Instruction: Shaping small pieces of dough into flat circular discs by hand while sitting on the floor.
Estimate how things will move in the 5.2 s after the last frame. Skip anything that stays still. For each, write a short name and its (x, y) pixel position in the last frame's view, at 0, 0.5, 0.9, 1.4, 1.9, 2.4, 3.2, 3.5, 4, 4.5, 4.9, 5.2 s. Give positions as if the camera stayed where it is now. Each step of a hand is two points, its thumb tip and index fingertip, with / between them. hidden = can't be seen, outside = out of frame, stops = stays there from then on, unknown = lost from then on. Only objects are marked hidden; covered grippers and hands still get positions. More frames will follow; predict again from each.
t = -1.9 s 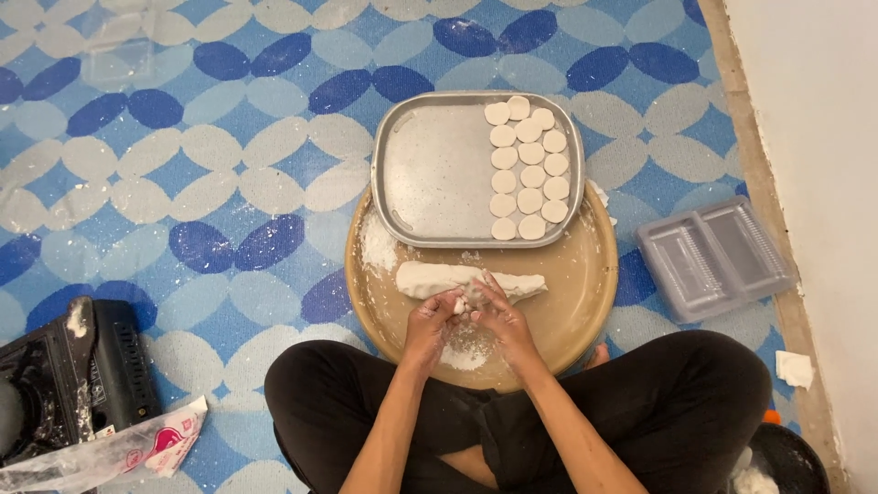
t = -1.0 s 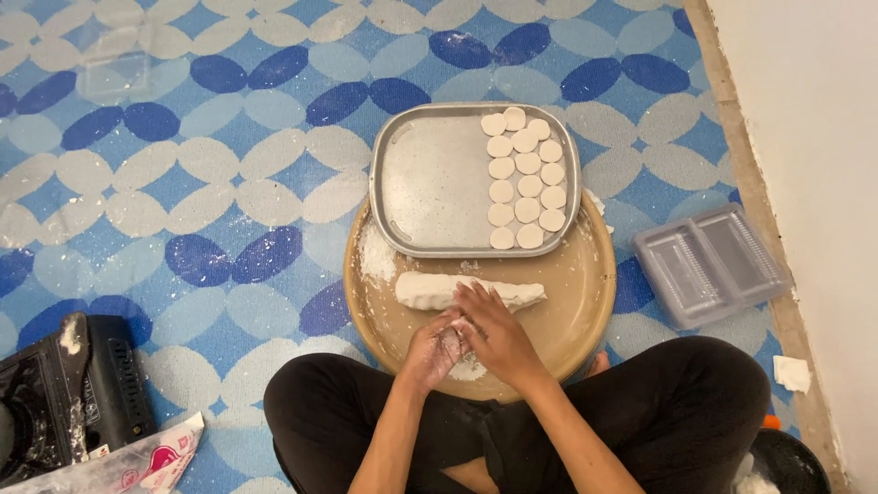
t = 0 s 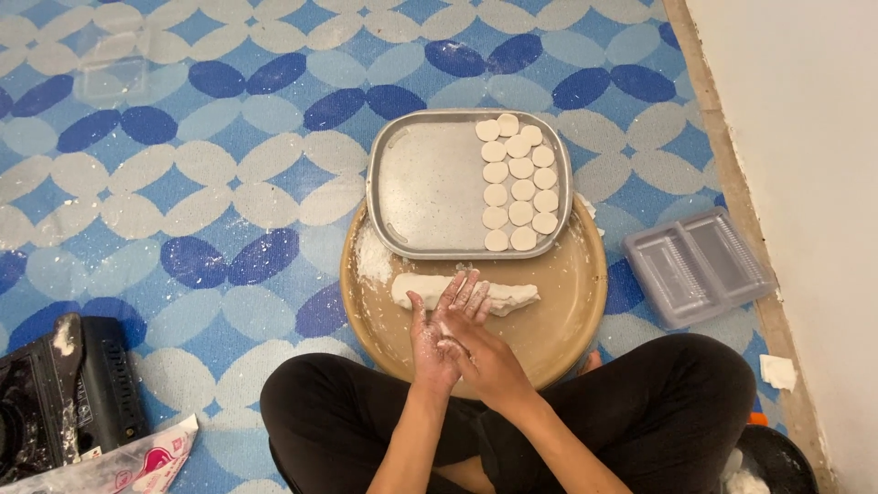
small piece of white dough: (444, 343) (454, 335) (462, 330) (470, 323) (474, 312) (476, 323) (441, 355) (462, 340) hidden hidden hidden hidden
left hand: (400, 285)/(459, 267) (455, 306)/(464, 283) (444, 309)/(463, 274) (461, 309)/(477, 298) (476, 319)/(474, 308) (472, 316)/(483, 328) (387, 292)/(448, 259) (408, 295)/(477, 271) (417, 309)/(470, 272) (421, 317)/(443, 272) (396, 353)/(478, 290) (429, 328)/(490, 296)
right hand: (451, 345)/(439, 317) (447, 299)/(444, 256) (443, 323)/(448, 269) (485, 300)/(482, 273) (482, 324)/(475, 317) (482, 327)/(477, 315) (438, 334)/(436, 278) (487, 298)/(459, 238) (392, 399)/(381, 317) (428, 366)/(424, 288) (418, 373)/(414, 288) (381, 459)/(361, 361)

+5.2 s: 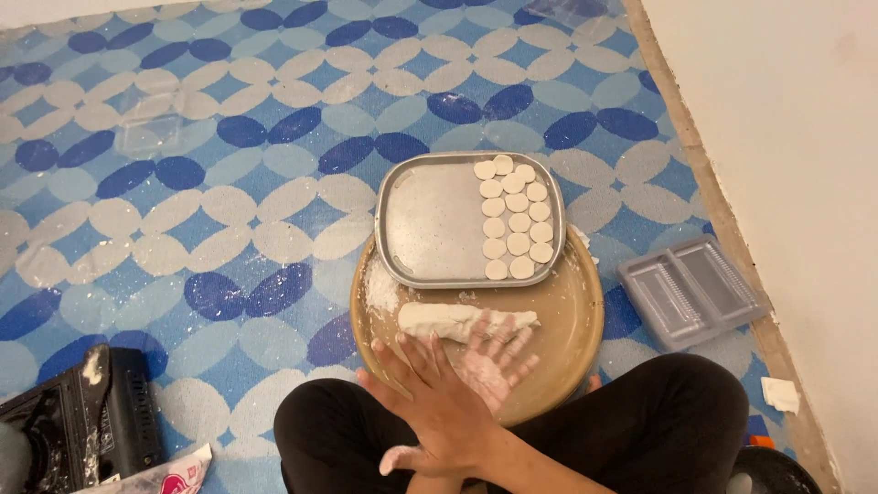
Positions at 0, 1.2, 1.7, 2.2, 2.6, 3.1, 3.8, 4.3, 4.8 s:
left hand: (428, 347)/(485, 315) (432, 336)/(470, 329) (417, 348)/(478, 313) (374, 321)/(431, 280) (399, 321)/(454, 301) (461, 332)/(488, 319) (463, 342)/(459, 333) stops
right hand: (378, 465)/(362, 371) (413, 415)/(393, 341) (413, 353)/(416, 292) (405, 400)/(389, 334) (429, 359)/(435, 296) (462, 305)/(473, 262) (472, 353)/(468, 335) stops

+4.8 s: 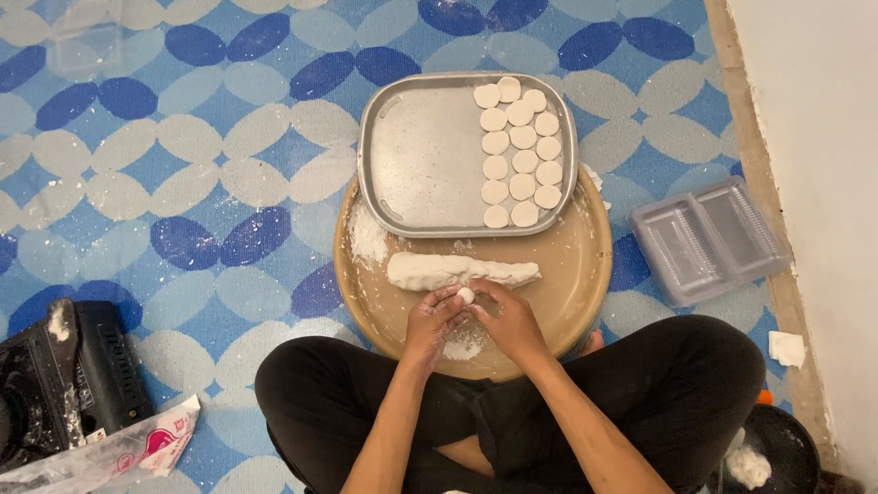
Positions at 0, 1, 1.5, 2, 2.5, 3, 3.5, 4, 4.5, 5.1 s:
left hand: (459, 298)/(456, 289) (471, 306)/(452, 279) (467, 302)/(451, 280) (469, 296)/(462, 288) (456, 294)/(456, 293) (472, 306)/(463, 295) (468, 303)/(458, 292) (477, 309)/(458, 281) (477, 307)/(463, 282) (462, 298)/(459, 293)
right hand: (473, 311)/(471, 287) (469, 301)/(466, 285) (476, 292)/(472, 282) (470, 302)/(470, 289) (473, 303)/(471, 287) (475, 293)/(475, 279) (482, 282)/(472, 283) (473, 291)/(472, 287) stops

